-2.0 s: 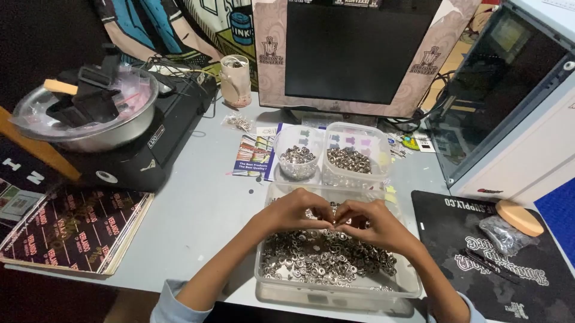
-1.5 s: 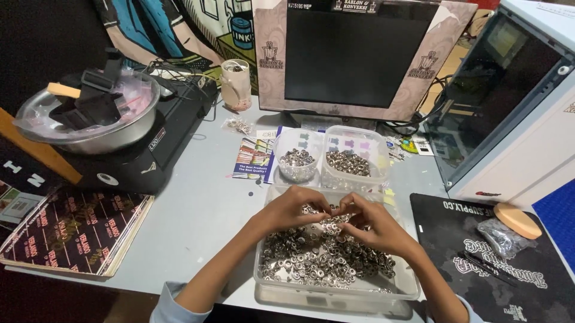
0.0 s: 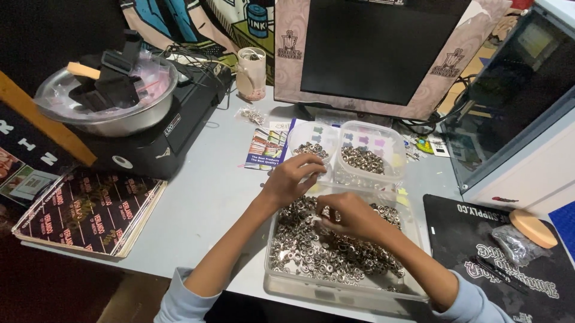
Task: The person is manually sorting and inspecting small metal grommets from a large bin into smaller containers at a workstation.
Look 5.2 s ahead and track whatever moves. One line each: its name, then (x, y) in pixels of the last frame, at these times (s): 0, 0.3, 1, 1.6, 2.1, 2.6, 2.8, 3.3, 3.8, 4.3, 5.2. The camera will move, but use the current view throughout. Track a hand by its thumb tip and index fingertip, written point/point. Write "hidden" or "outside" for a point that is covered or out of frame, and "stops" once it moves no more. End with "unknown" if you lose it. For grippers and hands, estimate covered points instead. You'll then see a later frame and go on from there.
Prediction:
small metal grommet: (315, 218) (331, 185) (359, 197) hidden hidden hidden hidden hidden hidden hidden hidden
small metal grommet: hidden hidden hidden hidden (338, 208) (342, 193) (365, 171) hidden hidden hidden hidden
left hand: (316, 174)/(323, 173) (317, 176)/(323, 176) (317, 179)/(324, 177) (317, 180)/(323, 179) (331, 206)/(338, 197) (325, 218)/(326, 211) (317, 218)/(323, 211) (318, 216)/(324, 210) (318, 216)/(323, 209) (318, 217)/(324, 210) (327, 222)/(335, 215)
right hand: (325, 221)/(313, 210) (338, 192)/(331, 185) (365, 200)/(355, 193) (353, 222)/(347, 215) (346, 214)/(335, 207) (347, 193)/(340, 189) (370, 176)/(364, 168) (385, 183)/(382, 175) (380, 240)/(376, 236) (367, 205)/(360, 201) (360, 242)/(369, 246)

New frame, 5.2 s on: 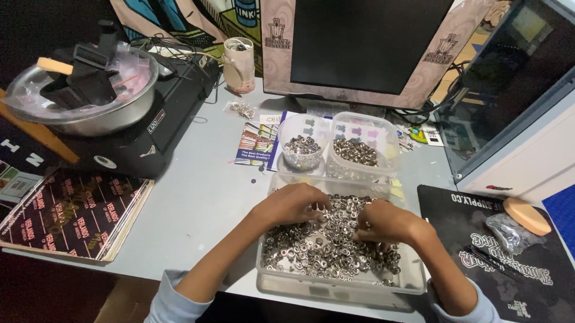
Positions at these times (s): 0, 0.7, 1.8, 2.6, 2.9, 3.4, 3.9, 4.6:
small metal grommet: hidden hidden (339, 185) (350, 166) hidden hidden hidden hidden
left hand: (320, 217)/(328, 210) (314, 246)/(321, 238) (317, 208)/(321, 200) (314, 225)/(312, 221) (313, 224)/(313, 221) (311, 224)/(313, 223) (329, 197)/(336, 183) (297, 160)/(306, 150)
right hand: (353, 236)/(363, 240) (346, 228)/(343, 221) (342, 186)/(337, 180) (356, 174)/(349, 166) (340, 195)/(330, 189) (346, 218)/(343, 212) (335, 198)/(331, 194) (344, 215)/(335, 210)

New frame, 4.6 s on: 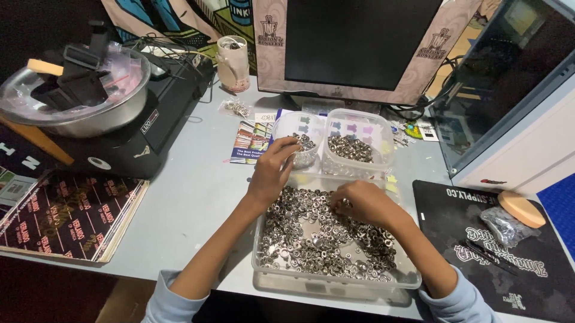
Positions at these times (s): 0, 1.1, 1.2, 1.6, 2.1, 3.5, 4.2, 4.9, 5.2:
small metal grommet: hidden (325, 196) (324, 196) (326, 188) (316, 167) hidden hidden hidden hidden
left hand: (292, 158)/(301, 148) (322, 203)/(325, 192) (321, 205)/(324, 193) (321, 192)/(323, 187) (312, 173)/(313, 171) (319, 196)/(326, 183) (324, 196)/(324, 194) (295, 157)/(302, 137) (302, 168)/(310, 150)
right hand: (340, 213)/(331, 207) (327, 198)/(326, 196) (327, 199)/(324, 197) (332, 192)/(323, 186) (331, 192)/(320, 175) (335, 191)/(332, 187) (331, 194)/(325, 191) (337, 206)/(327, 200) (341, 208)/(330, 199)

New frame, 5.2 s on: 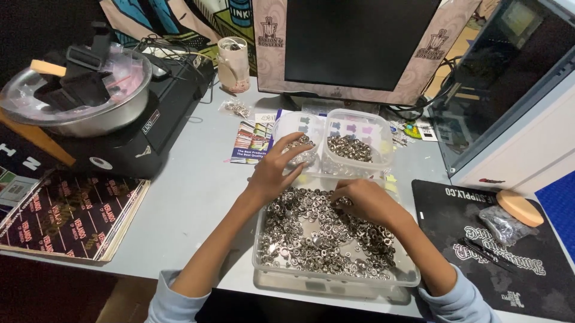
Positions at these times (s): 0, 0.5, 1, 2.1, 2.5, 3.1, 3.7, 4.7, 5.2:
small metal grommet: hidden hidden hidden hidden (327, 190) (326, 193) (302, 139) hidden hidden
left hand: (302, 167)/(310, 149) (316, 193)/(323, 182) (319, 198)/(326, 190) (300, 156)/(304, 144) (323, 195)/(333, 181) (320, 196)/(326, 192) (295, 156)/(304, 142) (321, 199)/(326, 195) (318, 202)/(322, 196)
right hand: (341, 207)/(329, 198) (328, 193)/(323, 188) (328, 196)/(323, 193) (341, 209)/(334, 204) (331, 192)/(327, 190) (329, 193)/(325, 191) (366, 205)/(363, 205) (334, 198)/(331, 193) (371, 159)/(367, 146)

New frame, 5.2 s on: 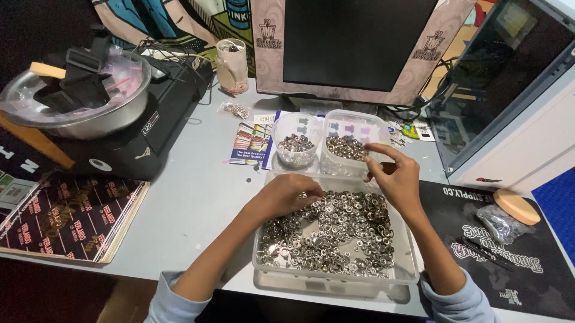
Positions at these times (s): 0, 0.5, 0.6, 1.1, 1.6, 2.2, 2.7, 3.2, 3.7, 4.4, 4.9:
small metal grommet: hidden hidden hidden (332, 200) (326, 200) (297, 147) hidden hidden hidden hidden hidden
small metal grommet: hidden hidden hidden hidden hidden hidden hidden (330, 200) (317, 176) hidden hidden
left hand: (317, 201)/(321, 196) (313, 205)/(317, 201) (313, 205)/(317, 201) (317, 203)/(320, 197) (322, 206)/(323, 200) (290, 155)/(296, 148) (303, 169)/(311, 163) (325, 203)/(332, 188) (315, 183)/(320, 172) (302, 167)/(311, 156) (322, 192)/(326, 183)
right hand: (369, 159)/(365, 146) (348, 201)/(338, 194) (351, 209)/(342, 202) (338, 203)/(332, 198) (330, 202)/(327, 198) (364, 202)/(355, 200) (361, 209)/(354, 202) (335, 203)/(331, 202) (335, 203)/(330, 200) (341, 218)/(331, 213) (329, 208)/(328, 205)

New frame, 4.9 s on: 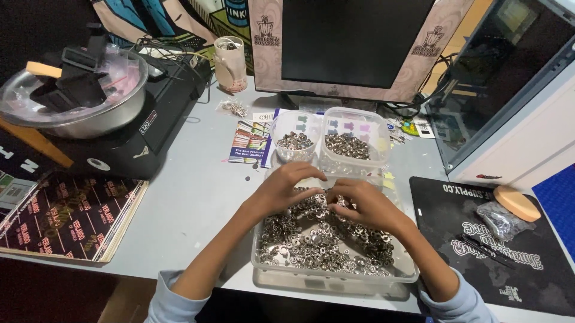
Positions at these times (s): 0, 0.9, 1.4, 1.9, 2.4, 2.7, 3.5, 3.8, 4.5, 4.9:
small metal grommet: (328, 205) (304, 155) (292, 138) hidden hidden hidden hidden hidden hidden hidden
small metal grommet: hidden hidden hidden hidden (327, 205) (330, 199) (307, 157) (293, 139) hidden hidden
left hand: (321, 191)/(325, 181) (299, 161)/(304, 153) (286, 147)/(294, 139) (301, 159)/(307, 152) (320, 194)/(326, 183) (327, 207)/(333, 195) (303, 164)/(307, 158) (284, 149)/(292, 143) (322, 199)/(328, 187) (324, 203)/(325, 199)
right hand: (328, 206)/(327, 203) (331, 204)/(324, 200) (331, 211)/(322, 205) (333, 229)/(326, 223) (328, 205)/(323, 202) (333, 202)/(328, 200) (342, 234)/(338, 225) (340, 241)/(337, 232) (334, 201)/(333, 198) (330, 202)/(329, 201)

